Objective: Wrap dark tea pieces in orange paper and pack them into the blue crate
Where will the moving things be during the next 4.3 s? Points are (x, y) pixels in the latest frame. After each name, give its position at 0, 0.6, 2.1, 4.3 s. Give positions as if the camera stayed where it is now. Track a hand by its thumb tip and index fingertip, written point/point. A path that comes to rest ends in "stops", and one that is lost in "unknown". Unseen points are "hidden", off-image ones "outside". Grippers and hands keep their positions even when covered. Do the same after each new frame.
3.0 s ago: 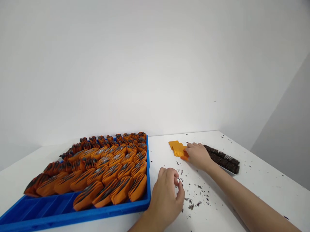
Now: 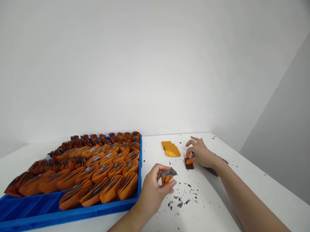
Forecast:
orange paper wrapper: (168, 177) (169, 178) (167, 179) (70, 201)
dark tea piece: (189, 165) (172, 173) hidden hidden
right hand: (188, 159)/(189, 160) (177, 166)/(180, 167) (174, 173)/(176, 174) (82, 194)/(77, 194)

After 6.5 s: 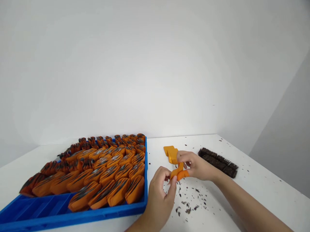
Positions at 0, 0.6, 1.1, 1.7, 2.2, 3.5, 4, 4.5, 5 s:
orange paper wrapper: (175, 174) (184, 177) (179, 183) (176, 185) (175, 184) (172, 180) stops
dark tea piece: hidden hidden hidden hidden hidden (185, 173) (176, 173) stops
left hand: (174, 175)/(174, 180) (181, 178)/(185, 177) (179, 185)/(177, 194) (180, 184)/(176, 184) (181, 185)/(174, 181) (183, 187)/(169, 170) stops
right hand: (177, 179)/(182, 172) (181, 183)/(184, 174) (203, 149)/(202, 147) (207, 149)/(204, 151) (204, 150)/(200, 150) (190, 161)/(191, 167) (189, 159)/(186, 167) (188, 161)/(184, 167) (189, 160)/(182, 164)

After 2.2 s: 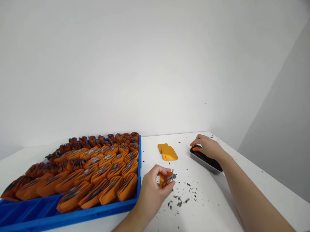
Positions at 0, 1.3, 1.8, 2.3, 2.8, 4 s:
dark tea piece: hidden (176, 169) (168, 169) (168, 171) (169, 170) hidden
left hand: (172, 181)/(166, 177) (175, 182)/(162, 167) (173, 180)/(161, 167) (172, 182)/(161, 168) (172, 182)/(160, 169) (164, 167)/(171, 172)
right hand: (196, 147)/(192, 146) (181, 157)/(182, 162) (180, 156)/(177, 163) (179, 157)/(175, 163) (180, 156)/(174, 161) (167, 172)/(169, 172)

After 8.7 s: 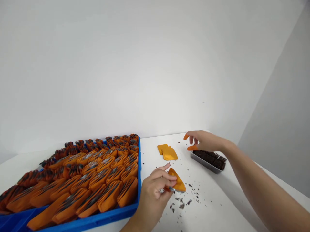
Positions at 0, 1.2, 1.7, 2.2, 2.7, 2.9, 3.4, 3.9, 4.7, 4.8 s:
orange paper wrapper: (176, 182) (163, 178) (162, 179) (164, 176) (164, 176) (164, 176) (164, 175) (163, 175) stops
dark tea piece: hidden hidden (202, 146) (185, 146) (167, 166) (166, 167) (166, 169) (166, 170) stops
left hand: (171, 182)/(176, 187) (166, 174)/(163, 176) (167, 176)/(162, 174) (171, 179)/(161, 172) (173, 179)/(160, 170) (174, 179)/(160, 169) (172, 178)/(160, 169) (172, 178)/(160, 168) (168, 176)/(156, 170) (166, 177)/(158, 172)
right hand: (189, 151)/(186, 143) (199, 150)/(199, 146) (202, 148)/(207, 143) (187, 142)/(189, 141) (171, 162)/(170, 156) (170, 164)/(169, 158) (170, 163)/(168, 158) (170, 174)/(166, 166) (169, 176)/(165, 172) (169, 170)/(165, 169)

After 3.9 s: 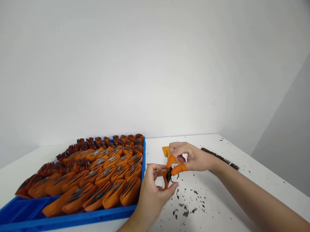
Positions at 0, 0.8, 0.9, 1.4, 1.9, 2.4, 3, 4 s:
orange paper wrapper: (166, 178) (164, 177) (165, 176) (165, 177) (165, 181) (27, 199) (35, 203) (59, 205)
left hand: (176, 182)/(163, 171) (171, 179)/(160, 172) (170, 180)/(161, 174) (165, 183)/(168, 168) (173, 181)/(174, 191) (183, 203)/(183, 192) (186, 200)/(185, 187) (182, 178)/(186, 175)
right hand: (174, 178)/(170, 169) (173, 180)/(168, 175) (172, 174)/(169, 173) (174, 171)/(175, 174) (169, 173)/(170, 175) (50, 183)/(56, 185) (45, 193)/(46, 194) (60, 196)/(59, 205)

